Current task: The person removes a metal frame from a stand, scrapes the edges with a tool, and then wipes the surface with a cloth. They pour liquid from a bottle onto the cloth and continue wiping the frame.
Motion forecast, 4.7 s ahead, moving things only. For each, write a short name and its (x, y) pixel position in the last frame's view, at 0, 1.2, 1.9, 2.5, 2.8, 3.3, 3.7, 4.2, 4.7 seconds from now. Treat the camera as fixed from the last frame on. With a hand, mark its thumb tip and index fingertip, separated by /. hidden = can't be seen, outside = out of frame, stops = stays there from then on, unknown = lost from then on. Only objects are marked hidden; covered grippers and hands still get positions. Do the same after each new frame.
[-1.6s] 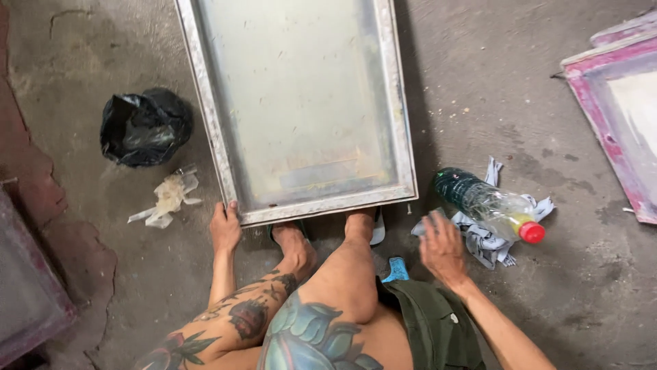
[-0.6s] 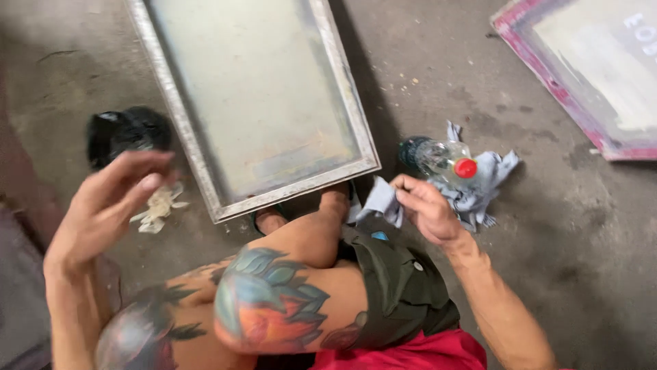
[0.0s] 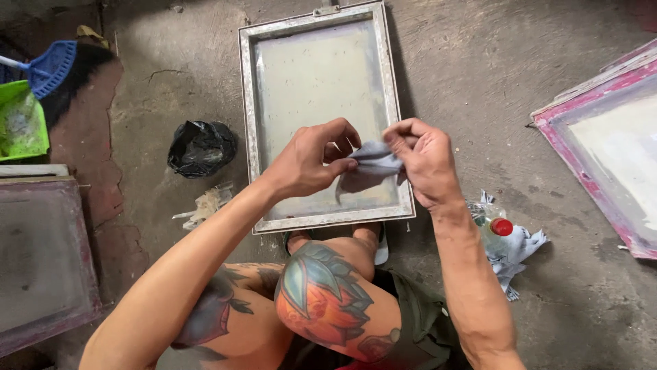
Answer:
small blue-grey cloth scrap: (368, 168) (334, 171) (336, 182) (337, 189) stops
red-capped plastic bottle of green liquid: (487, 228) (487, 228) (487, 228) (487, 228) (487, 228) (407, 195) (407, 192) (419, 184) (425, 190)
left hand: (355, 164)/(358, 145) (316, 164)/(318, 164) (314, 185)/(322, 169) (301, 209)/(302, 202) (305, 208)/(306, 195) (297, 203)/(289, 199) (284, 218)/(284, 215) (266, 223)/(265, 217) (266, 219)/(258, 210)
right hand: (380, 133)/(382, 134) (355, 169)/(356, 159) (356, 178)/(360, 169) (385, 223)/(393, 212) (438, 221)/(490, 210) (402, 209)/(390, 172) (375, 209)/(365, 182) (382, 191)/(386, 181) (391, 197)/(393, 185)

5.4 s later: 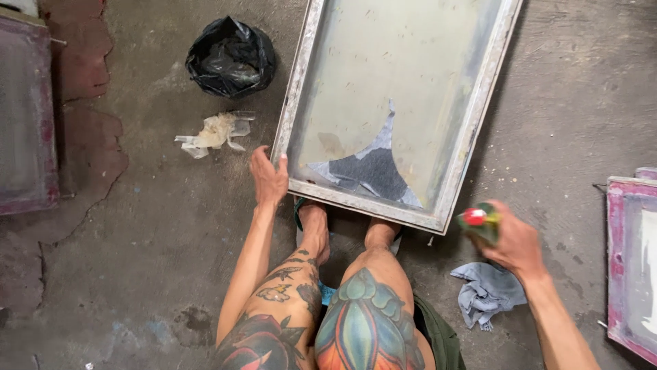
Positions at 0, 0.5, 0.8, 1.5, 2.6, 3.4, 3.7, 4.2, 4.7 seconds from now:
small blue-grey cloth scrap: (371, 169) (371, 169) (371, 163) (337, 163) (331, 161) (338, 161) (340, 161) (339, 163) (328, 162)
red-capped plastic bottle of green liquid: (485, 225) (517, 244) stops
left hand: (282, 158)/(269, 148) (275, 152)/(275, 156) (274, 148)/(274, 147) (270, 148)/(273, 147) (273, 148)/(276, 146) stops
right hand: (471, 236)/(484, 207) (459, 268)/(478, 267) (365, 177)/(355, 173) (308, 172)/(305, 171) (314, 173)/(315, 171) (321, 171)/(322, 170) (329, 175)/(330, 174) (325, 175)/(316, 170) (331, 162)/(316, 152)

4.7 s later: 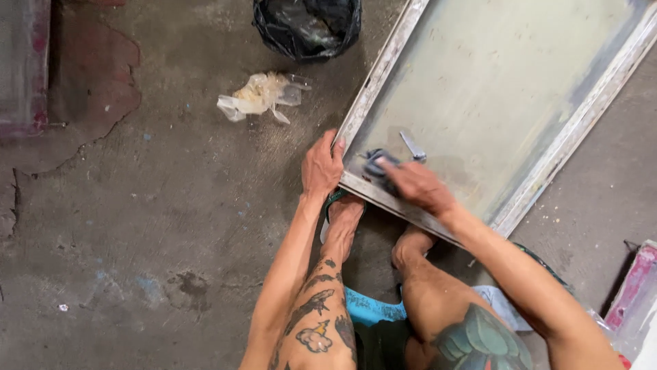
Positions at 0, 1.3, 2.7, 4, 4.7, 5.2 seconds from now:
small blue-grey cloth scrap: (386, 165) (428, 152) (446, 155) (460, 159) stops
left hand: (339, 140)/(336, 130) (385, 188)/(392, 176) (385, 178)/(388, 177) (383, 202)/(385, 172) (384, 184)/(389, 182) (376, 199)/(382, 180)
right hand: (398, 172)/(386, 157) (425, 171)/(419, 153) (457, 158)/(465, 141) (385, 180)/(395, 181) (423, 194)/(426, 189) (398, 187)/(399, 185)

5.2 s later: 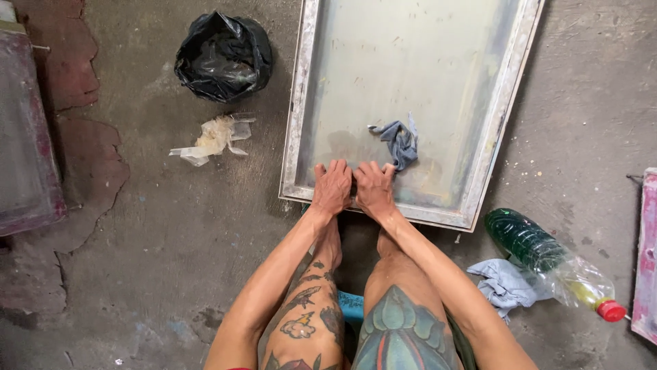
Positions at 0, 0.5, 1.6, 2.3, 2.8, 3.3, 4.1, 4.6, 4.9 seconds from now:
left hand: (346, 198)/(344, 180) (341, 201)/(341, 186) (349, 189)/(355, 182) (354, 194)/(355, 191) (352, 190)/(349, 176) (355, 196)/(350, 174) (349, 201)/(346, 171) stops
right hand: (357, 182)/(356, 180) (354, 191)/(357, 188) (442, 254)/(442, 254) (410, 208)/(409, 207) (359, 180)/(364, 184) (359, 184)/(363, 179) (357, 177)/(361, 180) (360, 181)/(360, 182) (354, 185)/(354, 180)

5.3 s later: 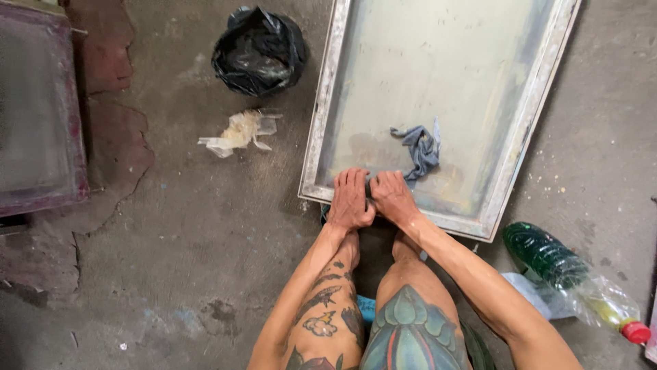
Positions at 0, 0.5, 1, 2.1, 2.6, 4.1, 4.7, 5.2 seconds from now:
small blue-grey cloth scrap: (422, 149) (422, 149) (422, 149) (422, 149) (422, 149) (381, 170) (403, 182) (388, 187)
left hand: (366, 204)/(369, 174) (368, 206)/(376, 181) (372, 206)/(373, 182) (376, 206)/(376, 172) (349, 173)/(345, 163) (312, 157)/(308, 148) stops
right hand: (374, 188)/(379, 189) (385, 197)/(384, 192) (391, 197)/(386, 186) (483, 225)/(478, 224) (348, 169)/(352, 168) (387, 193)/(382, 187) (413, 201)/(410, 196) (394, 198)/(393, 195)

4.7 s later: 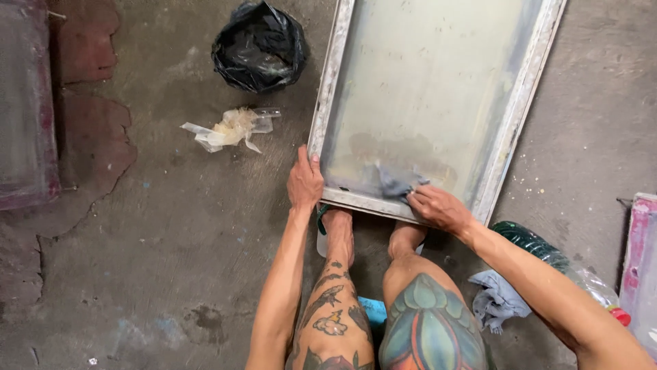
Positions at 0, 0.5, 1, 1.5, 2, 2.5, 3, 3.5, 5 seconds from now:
small blue-grey cloth scrap: (398, 183) (384, 188) (409, 183) (394, 167) (402, 173) (397, 175) (389, 175) (384, 166) (381, 169)
right hand: (409, 201)/(405, 196) (390, 198)/(389, 195) (442, 175)/(435, 179) (391, 180)/(391, 173) (393, 194)/(388, 192) (387, 196)/(382, 193) (369, 188)/(366, 187) (372, 193)/(374, 194) (370, 192)/(372, 191)

